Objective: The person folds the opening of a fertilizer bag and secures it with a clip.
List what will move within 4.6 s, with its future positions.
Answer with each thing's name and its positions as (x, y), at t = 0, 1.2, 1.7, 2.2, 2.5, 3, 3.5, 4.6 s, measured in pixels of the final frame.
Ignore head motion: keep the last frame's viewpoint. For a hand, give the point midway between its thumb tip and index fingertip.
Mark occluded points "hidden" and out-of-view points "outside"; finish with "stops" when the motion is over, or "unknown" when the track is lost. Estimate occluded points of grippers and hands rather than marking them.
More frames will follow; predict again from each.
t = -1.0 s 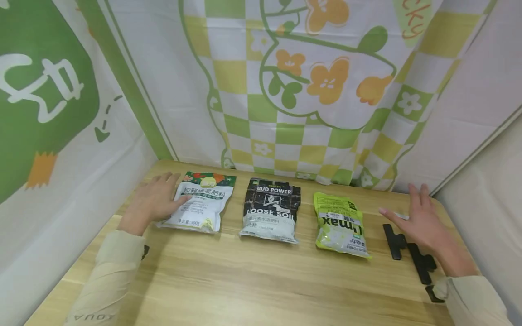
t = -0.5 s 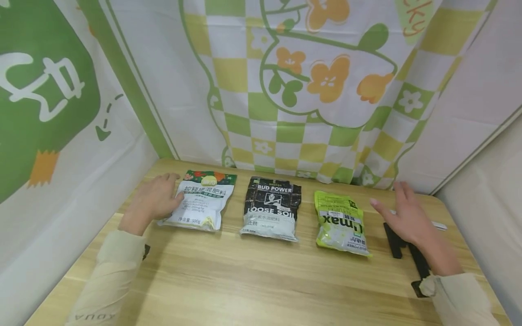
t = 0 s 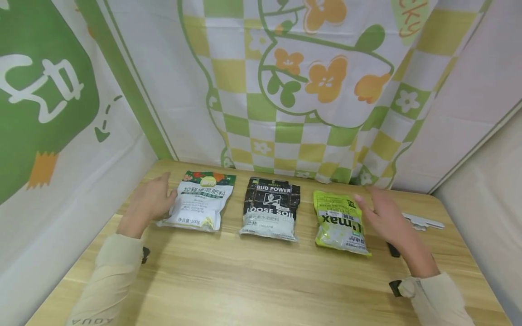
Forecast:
left hand: (169, 180) (171, 185) (174, 189) (176, 196) (178, 200) (179, 199) (179, 198) (185, 204)
right hand: (350, 190) (288, 196) (270, 198) (255, 200) (247, 202) (234, 204) (216, 204) (206, 203)

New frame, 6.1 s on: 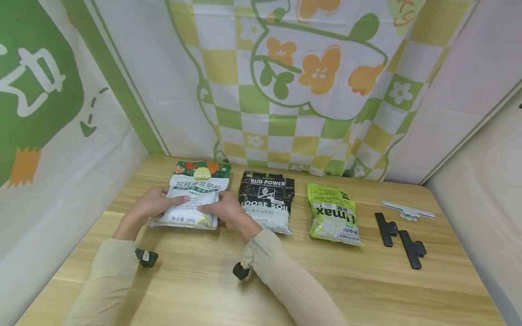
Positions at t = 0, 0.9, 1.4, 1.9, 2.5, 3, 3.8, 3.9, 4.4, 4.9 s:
white fertilizer bag with green floral top: (195, 195) (205, 191) (221, 191) (240, 193) (264, 200) (276, 209) (286, 224) (286, 225) (285, 227) (285, 230)
left hand: (180, 197) (189, 193) (204, 194) (219, 197) (240, 204) (252, 212) (260, 225) (260, 226) (260, 230) (260, 232)
right hand: (197, 203) (209, 199) (225, 200) (248, 201) (272, 210) (284, 222) (294, 236) stops

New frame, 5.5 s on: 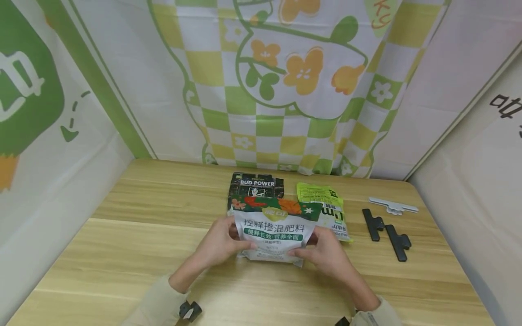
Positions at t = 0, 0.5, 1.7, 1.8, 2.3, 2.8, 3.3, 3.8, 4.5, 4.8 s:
left hand: (249, 235) (249, 236) (255, 219) (255, 218) (256, 217) (244, 223) (233, 218) (236, 220) stops
right hand: (283, 241) (281, 241) (285, 219) (287, 220) (288, 224) (295, 228) stops

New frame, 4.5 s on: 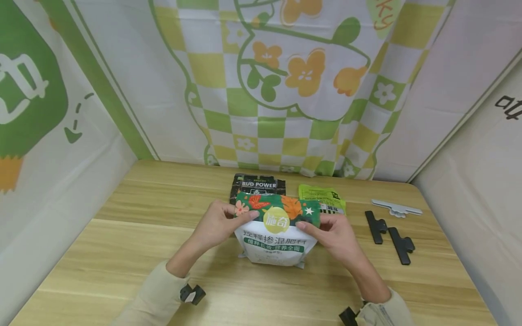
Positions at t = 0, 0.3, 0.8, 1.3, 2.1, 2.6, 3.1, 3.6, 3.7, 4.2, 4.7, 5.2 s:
white fertilizer bag with green floral top: (275, 237) (275, 238) (275, 239) (275, 241) (275, 243) (275, 245) (275, 245) (275, 245) (276, 245) (279, 251) stops
left hand: (241, 223) (240, 222) (238, 222) (245, 205) (250, 221) (249, 232) (248, 233) (249, 236) (249, 237) (252, 247) (250, 251) (250, 253)
right hand: (291, 226) (294, 229) (300, 232) (296, 213) (290, 229) (291, 235) (290, 244) (296, 243) (297, 243) (299, 247) (303, 251) (332, 239)

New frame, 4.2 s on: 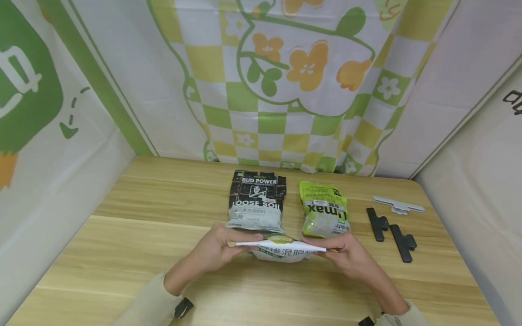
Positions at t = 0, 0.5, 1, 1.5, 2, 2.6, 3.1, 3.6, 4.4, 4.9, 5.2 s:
black bag clip: (403, 243) (403, 243) (403, 243) (403, 243) (403, 243) (403, 243) (402, 244) (402, 244) (402, 244) (407, 235) (404, 232)
left hand: (252, 245) (250, 250) (250, 251) stops
right hand: (300, 246) (303, 249) (333, 237) (376, 223) (394, 219) (398, 227) (398, 235) (397, 239) (398, 236) (401, 225) (396, 223)

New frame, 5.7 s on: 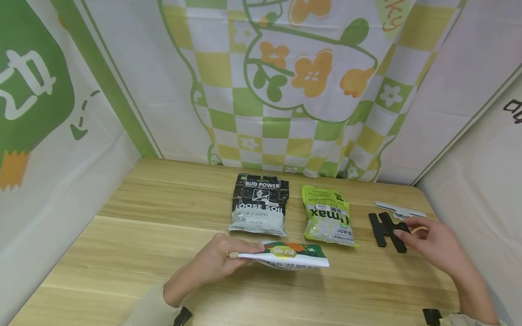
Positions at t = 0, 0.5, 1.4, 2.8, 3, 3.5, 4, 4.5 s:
black bag clip: (395, 232) (387, 229) (359, 230) (315, 251) (308, 255) (295, 259) (287, 263) (284, 258)
right hand: (386, 226) (377, 224) (351, 230) (304, 253) (298, 256) (285, 264) (281, 274) (279, 268)

